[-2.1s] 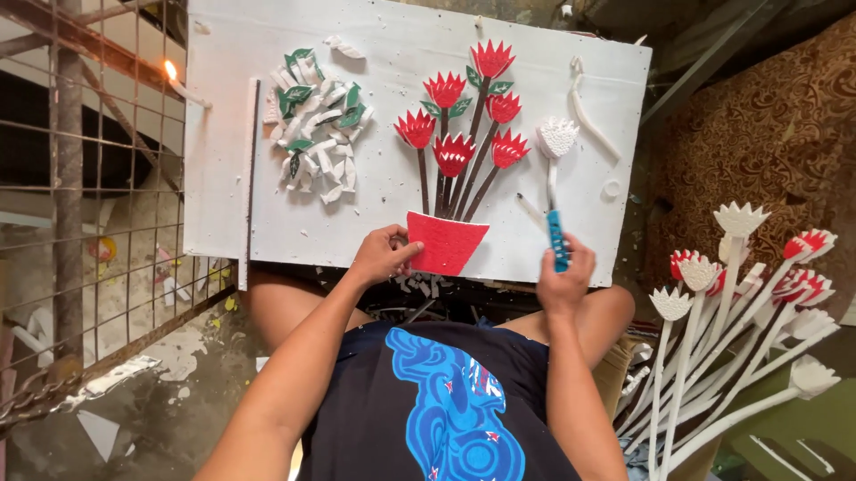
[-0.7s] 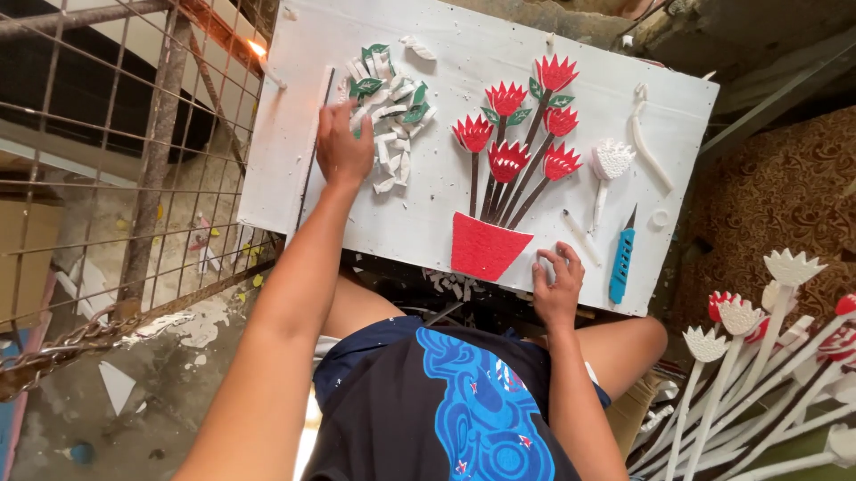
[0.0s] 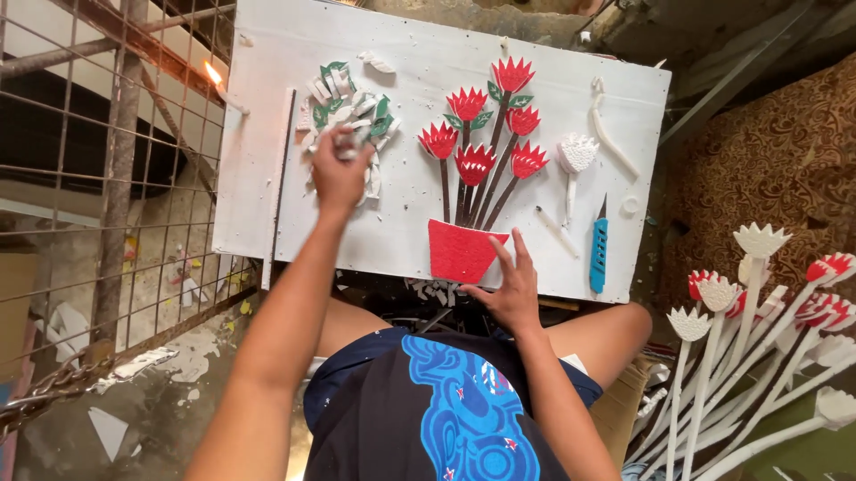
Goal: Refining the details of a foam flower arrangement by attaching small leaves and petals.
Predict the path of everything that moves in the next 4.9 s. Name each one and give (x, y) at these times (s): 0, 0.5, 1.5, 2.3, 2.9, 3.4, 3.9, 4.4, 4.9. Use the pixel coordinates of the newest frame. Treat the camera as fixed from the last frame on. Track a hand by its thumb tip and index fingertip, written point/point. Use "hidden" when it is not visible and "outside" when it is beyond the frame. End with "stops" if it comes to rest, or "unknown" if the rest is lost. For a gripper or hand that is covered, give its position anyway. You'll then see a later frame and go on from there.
blue craft knife: (599, 250) (599, 250) (598, 237) (478, 259) (479, 229) (572, 145) (565, 97) (544, 75) (535, 69)
small green foam leaf: (346, 144) (408, 235) (408, 229) (402, 224) (450, 232) (530, 163) (532, 127) (519, 116) (521, 114)
red foam flower arrangement in red pot: (475, 188) (484, 171) stops
left hand: (372, 150)/(353, 132) (408, 230)/(397, 223) (408, 237)/(399, 231) (410, 237)/(398, 230) (467, 252)/(447, 240) (414, 236)/(413, 239) (417, 241)/(413, 246) stops
right hand: (460, 286)/(491, 236) (478, 270)/(491, 219) (588, 252)/(612, 239) (467, 272)/(480, 256) (457, 242)/(460, 235) (543, 168)/(553, 155) (541, 126)/(550, 111) (524, 110)/(532, 86) (514, 102)/(524, 78)

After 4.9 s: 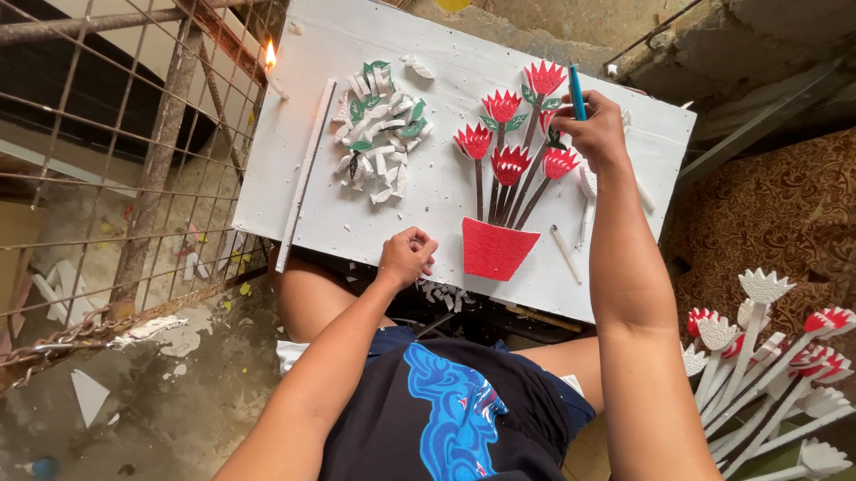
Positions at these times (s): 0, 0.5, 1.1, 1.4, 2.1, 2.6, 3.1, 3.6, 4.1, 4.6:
blue craft knife: (576, 94) (445, 209) (466, 245) (444, 265) (449, 269) (449, 271) (444, 265) (443, 262) stops
small green foam leaf: (554, 135) (425, 245) (422, 234) (423, 233) (421, 240) (428, 234) stops
left hand: (436, 244)/(431, 249) (424, 245)/(417, 230) (424, 237)/(417, 223) (424, 237)/(420, 223) (410, 247)/(416, 237) (413, 226)/(425, 229) (413, 228)/(422, 235) (414, 229)/(421, 238) (416, 229)/(419, 239) (426, 236)/(419, 238)
right hand: (549, 123)/(561, 101) (420, 236)/(432, 214) (457, 258)/(452, 248) (444, 286)/(448, 253) (446, 288)/(450, 254) (448, 290)/(449, 258) (447, 286)/(446, 254) stops

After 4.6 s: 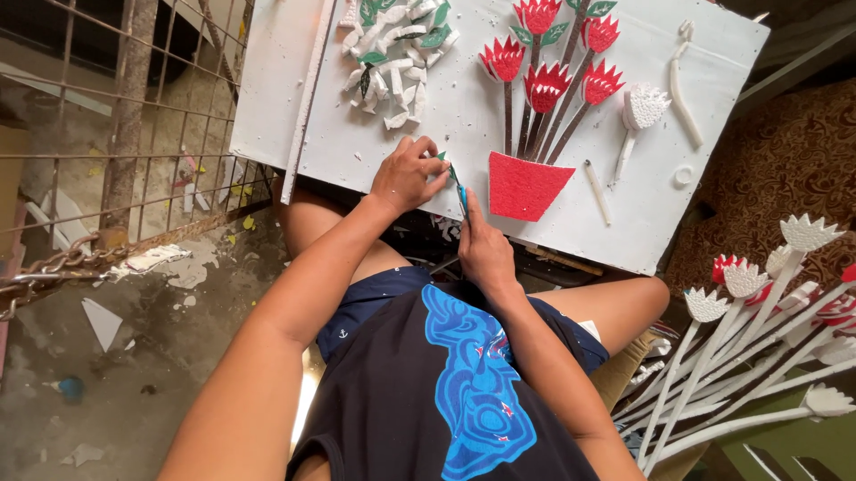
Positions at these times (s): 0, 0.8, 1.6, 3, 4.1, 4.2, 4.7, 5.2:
blue craft knife: (463, 199) (463, 200) (487, 216) (468, 207) (466, 205) (464, 204) (465, 205) (495, 241)
left hand: (445, 173)/(437, 175) (444, 174)/(437, 174) (437, 168)/(439, 170) (435, 162)/(441, 168) (438, 163)/(441, 170) (438, 164)/(441, 170) (439, 167)/(440, 173) (426, 170)/(442, 159)
right hand: (465, 227)/(467, 190) (466, 226)/(467, 191) (474, 234)/(485, 202) (471, 228)/(473, 198) (470, 227)/(471, 198) (466, 223)/(469, 194) (466, 228)/(471, 200) (492, 254)/(493, 234)

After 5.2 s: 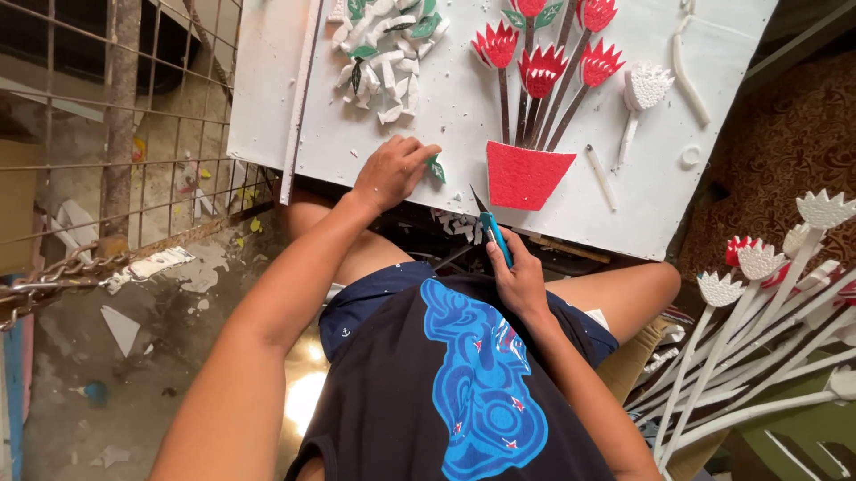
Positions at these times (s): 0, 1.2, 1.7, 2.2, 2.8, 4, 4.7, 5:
blue craft knife: (492, 232) (448, 197) (448, 190) (447, 189) (467, 215) (555, 240) (587, 184) (583, 183)
small green foam leaf: (436, 168) (441, 153) (442, 152) (442, 153) (452, 161) (468, 90) (547, 19) (552, 23)
left hand: (421, 164)/(436, 152) (428, 168)/(425, 158) (430, 169)/(429, 158) (427, 168)/(426, 158) (420, 202)/(416, 194) (467, 102)/(459, 91) (530, 30)/(548, 13) (534, 23)/(555, 11)
right hand: (490, 246)/(490, 226) (449, 215)/(451, 185) (452, 213)/(453, 183) (450, 213)/(452, 184) (473, 238)/(473, 209) (543, 251)/(547, 247) (574, 195)/(572, 209) (573, 195)/(572, 210)

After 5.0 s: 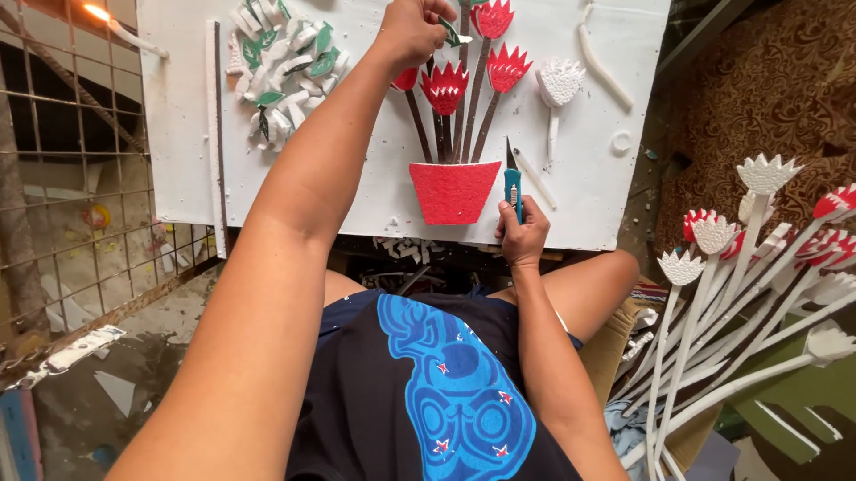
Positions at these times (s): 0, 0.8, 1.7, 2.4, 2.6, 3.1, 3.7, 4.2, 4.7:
blue craft knife: (512, 188) (512, 186) (512, 186) (481, 205) (414, 228) (398, 211) (395, 202) (395, 195) (393, 192)
small green foam leaf: (452, 35) (478, 32) hidden (385, 162) stops
left hand: (434, 37)/(452, 23) (455, 26)/(462, 37) unknown
right hand: (504, 202)/(507, 217) (504, 199)/(503, 210) (504, 199)/(500, 200) (476, 220)/(472, 211) (415, 248)/(418, 213) (406, 236)/(403, 198) (406, 235)/(399, 194) stops

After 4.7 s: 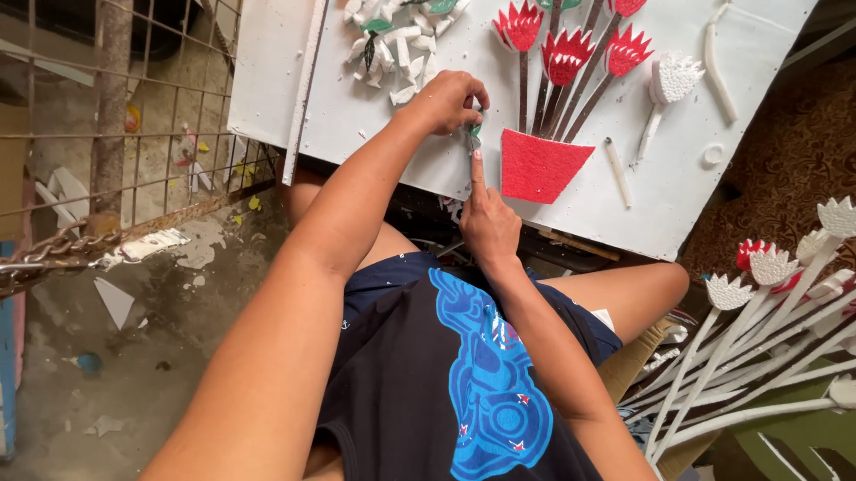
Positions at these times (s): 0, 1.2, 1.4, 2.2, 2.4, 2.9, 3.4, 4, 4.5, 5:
blue craft knife: (473, 160) (479, 177) (478, 175) (479, 174) (478, 172) (472, 165) (588, 244) (493, 180) (472, 172) (502, 226)
left hand: (479, 124)/(483, 116) (473, 132)/(480, 123) (474, 132)/(480, 123) (470, 133)/(480, 123) (469, 132)/(480, 123) (471, 134)/(479, 125) (476, 110)/(478, 109) (464, 133)/(478, 119) stops
right hand: (474, 205)/(477, 159) (485, 203)/(488, 165) (483, 201)/(487, 163) (483, 199)/(485, 162) (484, 200)/(485, 162) (478, 199)/(480, 162) (578, 258)/(586, 235) (490, 216)/(504, 171) (471, 208)/(482, 165) (501, 248)/(511, 203)

